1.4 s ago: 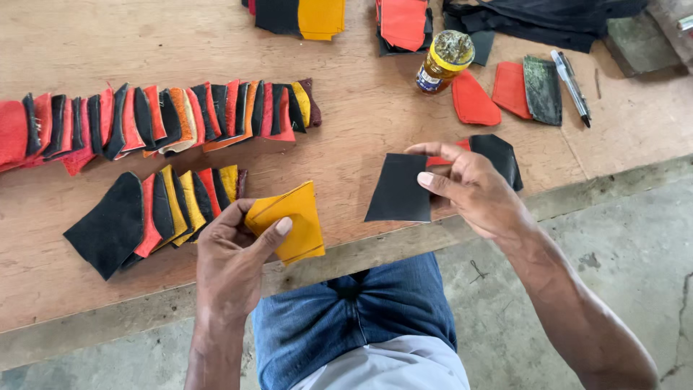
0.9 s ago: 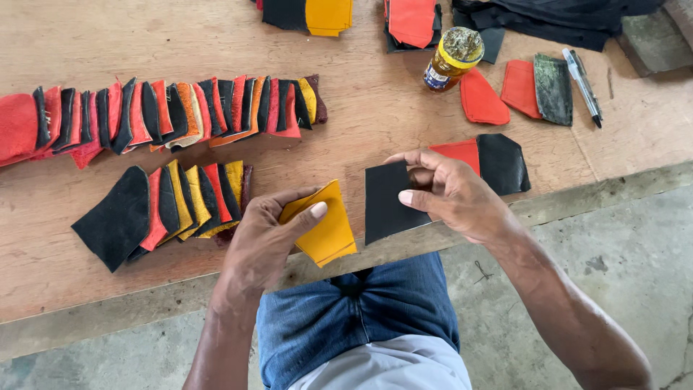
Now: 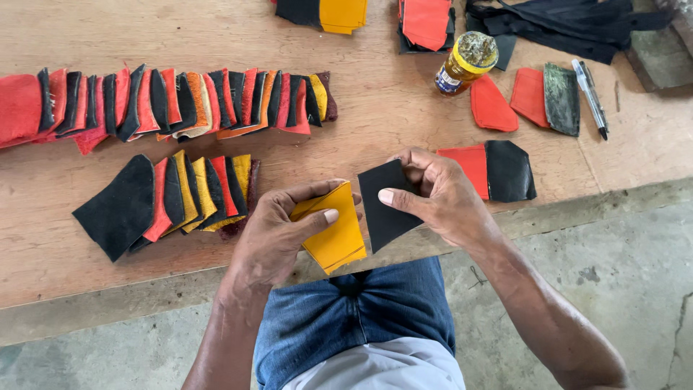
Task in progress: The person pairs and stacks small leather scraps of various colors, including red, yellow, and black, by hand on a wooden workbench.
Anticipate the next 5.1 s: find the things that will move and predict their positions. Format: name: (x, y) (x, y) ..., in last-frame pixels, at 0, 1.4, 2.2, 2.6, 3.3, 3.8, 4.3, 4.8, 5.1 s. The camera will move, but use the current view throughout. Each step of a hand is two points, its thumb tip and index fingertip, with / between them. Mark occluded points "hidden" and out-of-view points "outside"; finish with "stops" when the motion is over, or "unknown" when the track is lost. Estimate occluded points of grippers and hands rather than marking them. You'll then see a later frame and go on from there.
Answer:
yellow leather piece: (332, 229) (332, 233) (330, 237) (332, 242) (332, 247) (379, 181) (399, 197) (386, 190) (382, 186)
black leather piece: (388, 205) (379, 206) (377, 211) (377, 217) (375, 224) (318, 155) (338, 195) (329, 198) (326, 193)
left hand: (336, 215)/(345, 187) (337, 222)/(345, 190) (343, 218)/(347, 201) (346, 214)/(349, 204) (347, 217)/(350, 214) (334, 199)/(331, 168) (355, 220)/(349, 169) (358, 201)/(353, 165) (356, 192)/(345, 160)
right hand: (382, 198)/(385, 179) (370, 200)/(370, 174) (368, 206)/(365, 183) (368, 210)/(365, 184) (356, 219)/(356, 192) (381, 202)/(375, 130) (384, 215)/(384, 172) (373, 198)/(372, 171) (374, 185)/(373, 165)

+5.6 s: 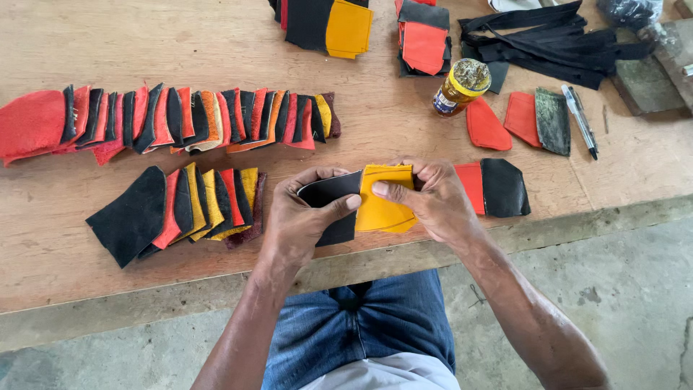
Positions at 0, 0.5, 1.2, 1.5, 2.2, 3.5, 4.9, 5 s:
yellow leather piece: (387, 199) (385, 197) (384, 196) (383, 196) (381, 203) (381, 206) (398, 208) (398, 208)
black leather piece: (331, 207) (332, 205) (331, 202) (330, 202) (336, 216) (338, 214) (348, 220) (347, 220)
left hand: (360, 200)/(350, 180) (355, 195)/(350, 174) (358, 197)/(349, 174) (357, 195)/(349, 172) (354, 188)/(350, 163) (352, 190)/(354, 166) (367, 188)/(372, 182) (369, 189)/(372, 181)
right hand: (381, 190)/(374, 179) (378, 183)/(371, 178) (377, 183)/(371, 177) (378, 182)/(371, 178) (371, 188)/(370, 176) (370, 189)/(370, 182) (383, 194)/(387, 191) (379, 194)/(384, 192)

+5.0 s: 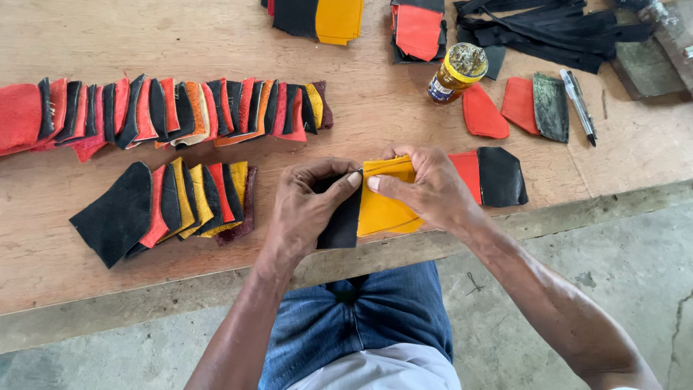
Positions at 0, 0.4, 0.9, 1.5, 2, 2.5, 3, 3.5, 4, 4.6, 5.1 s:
yellow leather piece: (390, 197) (383, 197) (382, 199) (386, 191) (396, 171) (397, 200) (357, 13) outside (328, 13) stops
black leather piece: (338, 211) (338, 210) (340, 199) (333, 207) (341, 181) (351, 191) outside outside (285, 11) stops
yellow leather piece: (239, 181) (239, 181) (239, 181) (239, 181) (239, 181) (239, 181) (239, 181) (239, 181) (239, 181) (239, 181) (287, 241)
maroon leather piece: (249, 200) (249, 200) (249, 200) (249, 200) (249, 200) (249, 200) (249, 200) (249, 200) (249, 200) (249, 200) (282, 276)
short fanned stack of leather pieces: (159, 209) (159, 209) (159, 209) (159, 209) (159, 209) (159, 209) (159, 209) (159, 209) (157, 205) (208, 215) (201, 216)
left hand: (360, 178)/(363, 170) (361, 190)/(362, 171) (354, 197)/(353, 171) (355, 188)/(355, 173) (283, 141)/(335, 158) (369, 207)/(363, 179) (349, 207)/(350, 184) (344, 195)/(343, 174) (189, 198)/(171, 175) (290, 219)/(267, 184) (255, 195)/(246, 179)
right hand: (370, 184)/(375, 182) (366, 184)/(371, 176) (371, 197)/(380, 166) (418, 145)/(381, 168) (398, 178)/(391, 160) (383, 198)/(376, 166) outside (307, 29)/outside (264, 182)/(258, 160) (289, 200)/(287, 174) (292, 249)/(287, 200)

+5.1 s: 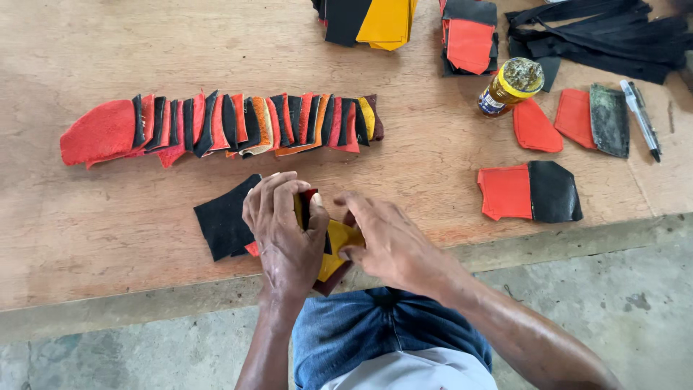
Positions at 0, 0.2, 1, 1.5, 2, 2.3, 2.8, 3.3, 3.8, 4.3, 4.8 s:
yellow leather piece: (339, 245) (356, 216) (384, 217) (399, 216) (418, 228) (414, 226) (408, 222) (384, 217) (391, 224) stops
maroon leather piece: (334, 277) (375, 232) (401, 211) (433, 219) (443, 239) (450, 234) (460, 198) (459, 185) (454, 209) (444, 207) (446, 209)
left hand: (312, 202)/(305, 187) (317, 198)/(305, 186) (366, 254)/(382, 223) (374, 258)/(382, 228) (406, 229)/(400, 197) (412, 221)/(404, 187) (407, 213)/(392, 203) (388, 200)/(392, 185) (398, 202)/(403, 190) stops
right hand: (344, 252)/(340, 206) (377, 224)/(369, 200) (411, 215)/(380, 209) (436, 215)/(420, 209) (456, 238)/(441, 231) (483, 236)/(457, 226) (490, 179)/(467, 188) (461, 201)/(450, 161) (442, 194)/(434, 183) (427, 197)/(420, 184) (428, 199)/(419, 187)

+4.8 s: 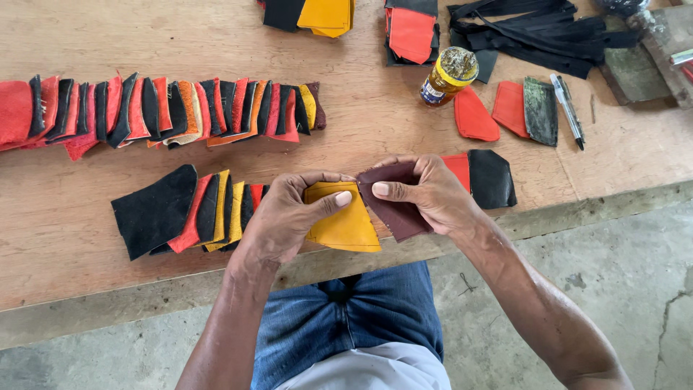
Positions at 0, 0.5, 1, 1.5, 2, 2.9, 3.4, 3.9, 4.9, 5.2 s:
left hand: (348, 196)/(354, 182) (349, 196)/(354, 183) (349, 194)/(353, 182) (353, 197)/(357, 186) (357, 199)/(355, 189) (359, 205)/(354, 177) (357, 206)/(349, 182) (367, 220)/(367, 186) (368, 204)/(360, 183) (363, 194)/(359, 193)
right hand: (377, 190)/(368, 178) (376, 190)/(369, 181) (377, 187)/(369, 178) (372, 188)/(367, 181) (369, 193)/(372, 184) (375, 199)/(371, 185) (378, 211)/(370, 183) (385, 214)/(367, 188) (377, 207)/(376, 182) (375, 193)/(370, 182)

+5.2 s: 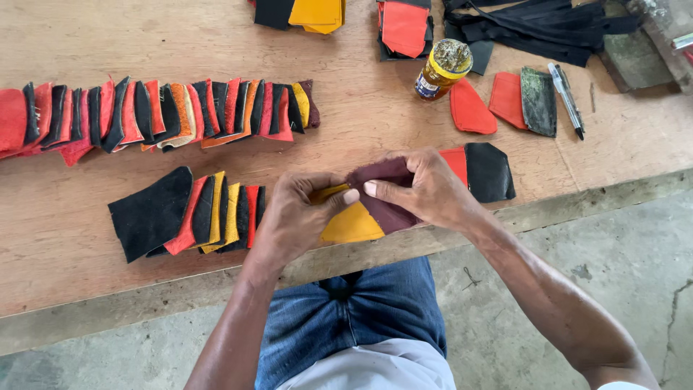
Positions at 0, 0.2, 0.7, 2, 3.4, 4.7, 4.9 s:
yellow leather piece: (346, 218) (348, 220) (371, 190) (401, 189) stops
maroon leather piece: (387, 195) (383, 197) (354, 145) (348, 185) stops
left hand: (356, 192)/(354, 191) (351, 184)/(348, 191) (326, 173)/(330, 163) (366, 186)/(354, 157) (357, 168)/(354, 153) (358, 170)/(360, 159) (358, 171)/(360, 158)
right hand: (370, 190)/(364, 179) (369, 193)/(364, 179) (389, 181)/(381, 153) (386, 178)/(383, 156) (382, 164)/(380, 157) stops

